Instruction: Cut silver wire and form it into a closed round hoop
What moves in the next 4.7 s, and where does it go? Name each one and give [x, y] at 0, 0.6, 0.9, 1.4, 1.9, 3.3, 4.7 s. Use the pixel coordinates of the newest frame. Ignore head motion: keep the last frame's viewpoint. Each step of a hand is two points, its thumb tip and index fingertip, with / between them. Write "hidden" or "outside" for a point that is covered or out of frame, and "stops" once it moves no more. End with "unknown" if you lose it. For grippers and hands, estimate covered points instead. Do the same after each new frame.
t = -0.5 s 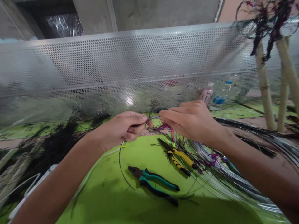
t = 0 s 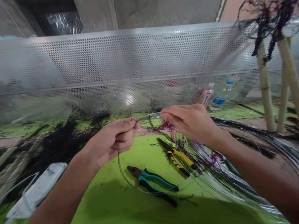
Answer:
silver wire hoop: [158, 154] [152, 151] [156, 149] [151, 140] [155, 147] [150, 153] [143, 169]
left hand: [137, 123]/[139, 130] [133, 121]/[134, 129] [128, 121]/[125, 128] [137, 118]/[139, 122] [138, 113]/[144, 115] [143, 129]/[138, 139] [105, 142]/[107, 149]
right hand: [165, 115]/[161, 118] [266, 91]/[261, 73] [204, 121]/[192, 123] [172, 121]/[162, 115] [179, 120]/[167, 114] [161, 126]/[150, 118] [182, 147]/[179, 150]

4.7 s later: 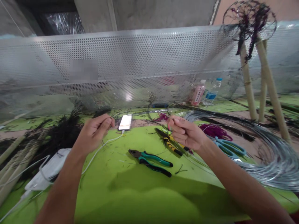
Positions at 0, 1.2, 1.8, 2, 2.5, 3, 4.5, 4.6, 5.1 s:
silver wire hoop: [143, 140] [152, 150] [163, 155] [162, 140] [157, 118] [148, 111] [136, 117] [136, 119] [150, 135]
left hand: [111, 120]/[112, 127] [140, 123]/[142, 132] [143, 114]/[139, 124] [134, 119]/[134, 126] [126, 127]/[130, 132] [122, 139]/[131, 148] [96, 140]/[102, 156] [90, 139]/[98, 155] [113, 123]/[106, 135]
right hand: [172, 120]/[171, 125] [154, 114]/[151, 120] [157, 110]/[154, 112] [166, 103]/[165, 106] [181, 94]/[177, 100] [178, 93]/[176, 102] [178, 110]/[179, 118] [178, 112]/[179, 119] [183, 115]/[185, 122]

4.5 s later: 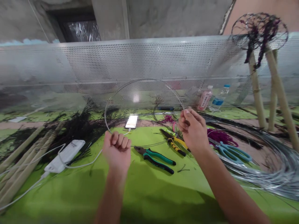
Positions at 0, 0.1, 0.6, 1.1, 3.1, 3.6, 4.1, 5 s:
silver wire hoop: [145, 113] [145, 115] [156, 130] [162, 129] [150, 154] [151, 156] [152, 153] [163, 139]
green-handled pliers: [154, 158] [154, 158] [154, 158] [154, 158] [154, 158] [154, 158] [161, 153] [177, 141]
left hand: [108, 131]/[113, 145] [104, 129]/[110, 144] [124, 118]/[118, 127] [146, 105]/[135, 112] unknown
right hand: [183, 109]/[184, 116] [183, 111]/[184, 118] [187, 114]/[189, 121] [188, 104]/[195, 116] [156, 180]/[161, 186] [164, 167]/[163, 166] unknown

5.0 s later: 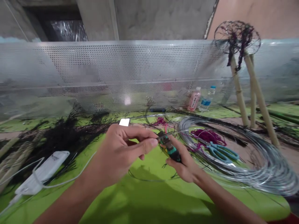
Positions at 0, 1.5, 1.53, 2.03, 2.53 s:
silver wire hoop: [152, 152] [124, 126] [126, 128] [133, 130] [135, 149]
green-handled pliers: [170, 147] [158, 175] [158, 175] [162, 167] [162, 167]
left hand: [159, 142]/[161, 144] [123, 112]/[124, 112] [124, 113]/[125, 114] [134, 112]/[133, 113] [132, 171]/[136, 175]
right hand: [167, 158]/[161, 135] [162, 183]/[164, 168] [160, 180]/[162, 166] [138, 111]/[138, 115] [146, 168]/[146, 173]

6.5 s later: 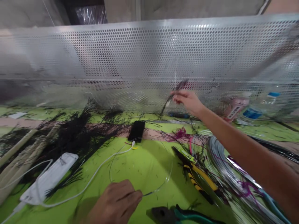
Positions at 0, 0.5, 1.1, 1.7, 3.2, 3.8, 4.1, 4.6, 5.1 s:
silver wire hoop: hidden [140, 161] [171, 164] [184, 166] [174, 184] [175, 179] [172, 182] [173, 175] [166, 172]
thin silver binding wire: [176, 84] [187, 116] [182, 159] [174, 159] [172, 179] [165, 148] [165, 148] [168, 157] [164, 152]
right hand: [171, 101]/[170, 98] [192, 118]/[189, 118] [182, 167]/[179, 169] [180, 172]/[172, 173] [179, 183]/[177, 181] [171, 161]/[173, 170] [179, 163]/[175, 159] [179, 165]/[174, 162] [180, 160]/[168, 156]

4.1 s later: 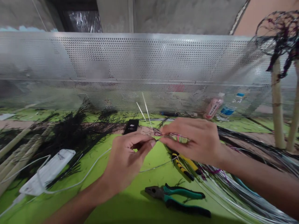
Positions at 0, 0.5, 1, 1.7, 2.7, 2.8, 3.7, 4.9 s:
thin silver binding wire: [151, 128] [155, 136] [152, 133] [150, 127] [155, 138] [155, 138] [153, 130] [150, 124]
left hand: [155, 142]/[156, 150] [155, 142]/[157, 147] [152, 135]/[155, 136] [154, 140]/[159, 145] [152, 137]/[156, 141] [152, 137]/[157, 141] [155, 138]/[158, 142] [152, 136]/[156, 141]
right hand: [161, 137]/[158, 134] [162, 140]/[159, 140] [163, 137]/[154, 135] [155, 127]/[152, 127] [162, 141]/[158, 139] [161, 142]/[158, 141] [158, 136]/[157, 143] [158, 139]/[153, 134]

